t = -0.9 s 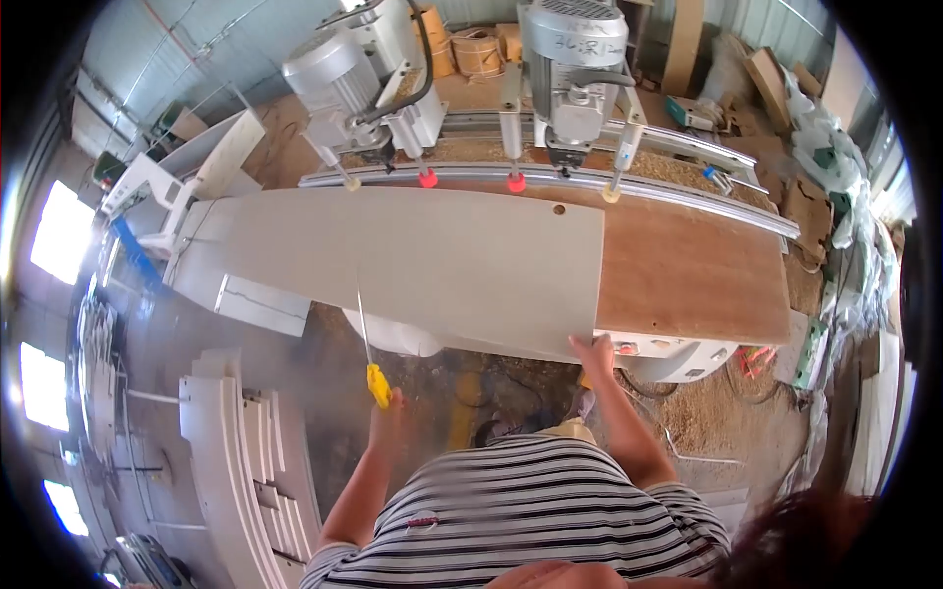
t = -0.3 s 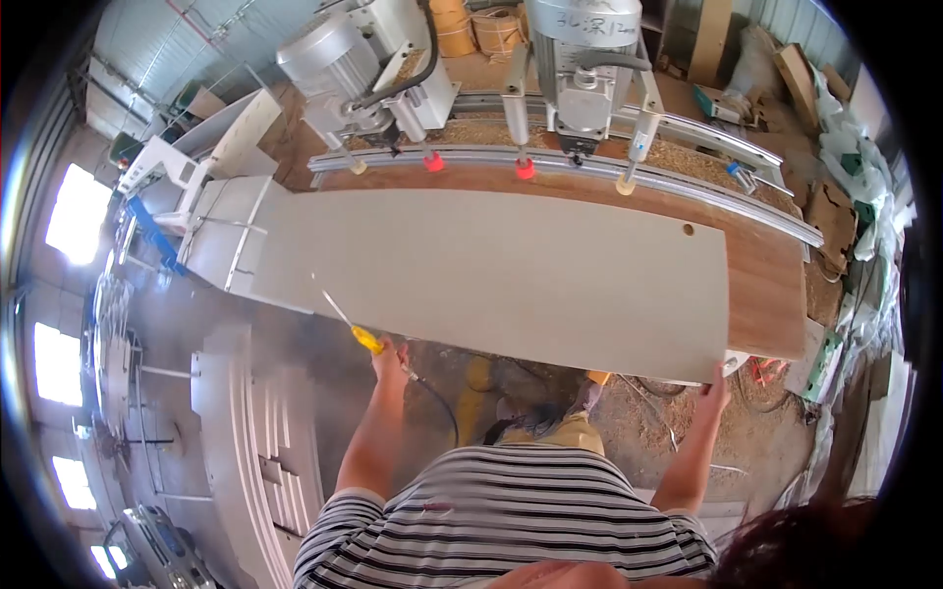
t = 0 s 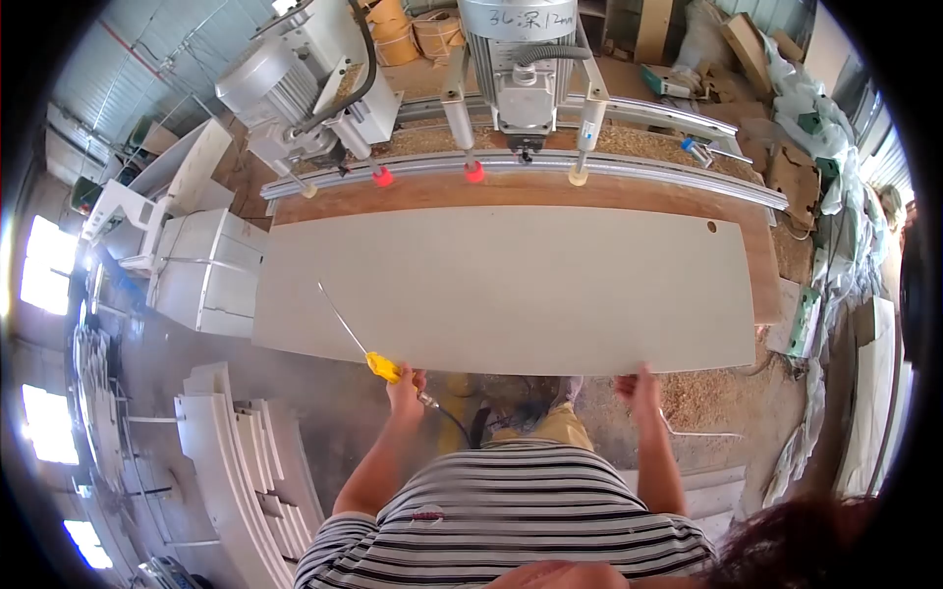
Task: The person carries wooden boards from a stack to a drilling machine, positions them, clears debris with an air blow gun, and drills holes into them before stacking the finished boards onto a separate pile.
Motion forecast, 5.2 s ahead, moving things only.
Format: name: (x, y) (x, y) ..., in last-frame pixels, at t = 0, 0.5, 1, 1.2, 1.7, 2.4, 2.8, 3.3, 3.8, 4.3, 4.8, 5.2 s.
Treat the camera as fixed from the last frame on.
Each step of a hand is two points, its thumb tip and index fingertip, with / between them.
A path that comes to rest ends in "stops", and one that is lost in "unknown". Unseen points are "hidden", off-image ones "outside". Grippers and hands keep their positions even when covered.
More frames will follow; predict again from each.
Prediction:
long beige wooden board: (508, 290) (514, 245) (515, 245) (515, 246) (519, 243) (533, 248) (509, 246) (489, 243) (549, 251) (665, 259) (714, 259) (710, 263)
yellow air blow gun: (380, 365) (423, 311) (436, 386) (425, 393) (421, 401) (433, 438) (349, 390) (269, 298) (282, 305) (411, 323) (466, 303) (464, 385)
left hand: (404, 363)/(406, 364) (446, 315)/(445, 320) (446, 400)/(438, 398) (434, 406)/(425, 412) (432, 415)/(423, 423) (444, 456)/(443, 464) (371, 389)/(377, 397) (280, 306)/(271, 308) (289, 314)/(285, 317) (420, 334)/(413, 338) (471, 318)/(460, 318) (474, 397)/(469, 400)
right hand: (651, 358)/(633, 370) (641, 311)/(629, 327) (641, 311)/(629, 326) (642, 310)/(629, 326) (640, 310)/(624, 324) (611, 312)/(601, 324) (585, 309)/(573, 324) (586, 309)/(569, 326) (618, 314)/(601, 334) (684, 316)/(668, 336) (717, 306)/(701, 324) (646, 306)/(631, 323)

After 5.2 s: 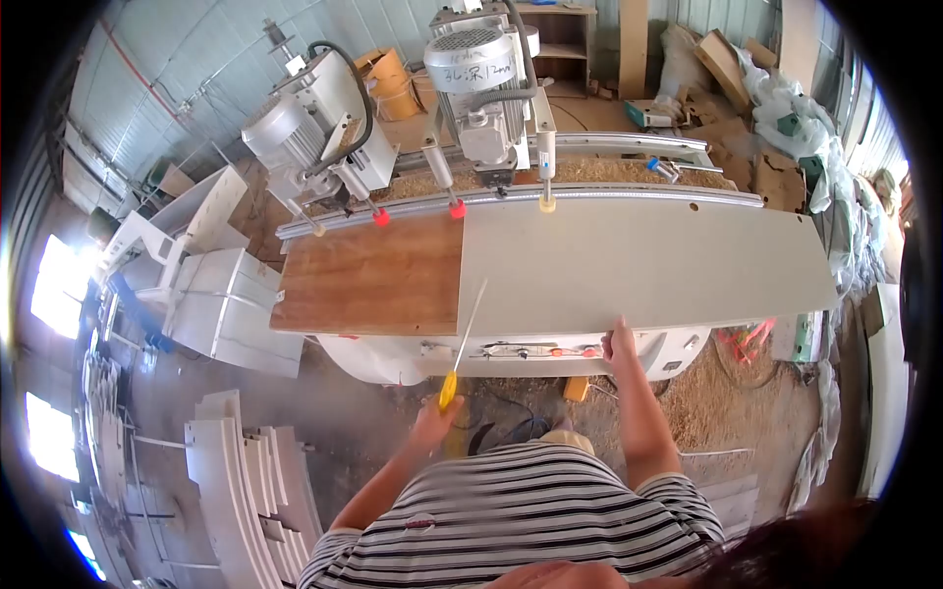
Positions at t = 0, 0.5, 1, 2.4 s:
yellow air blow gun: (448, 389) (431, 405) (430, 406) (677, 401)
left hand: (457, 399)/(454, 404) (439, 417)/(435, 432) (440, 415)/(440, 438) (518, 364)/(512, 360)
right hand: (621, 315)/(608, 332) (622, 314)/(610, 332) (621, 314)/(610, 334) (680, 399)/(682, 400)

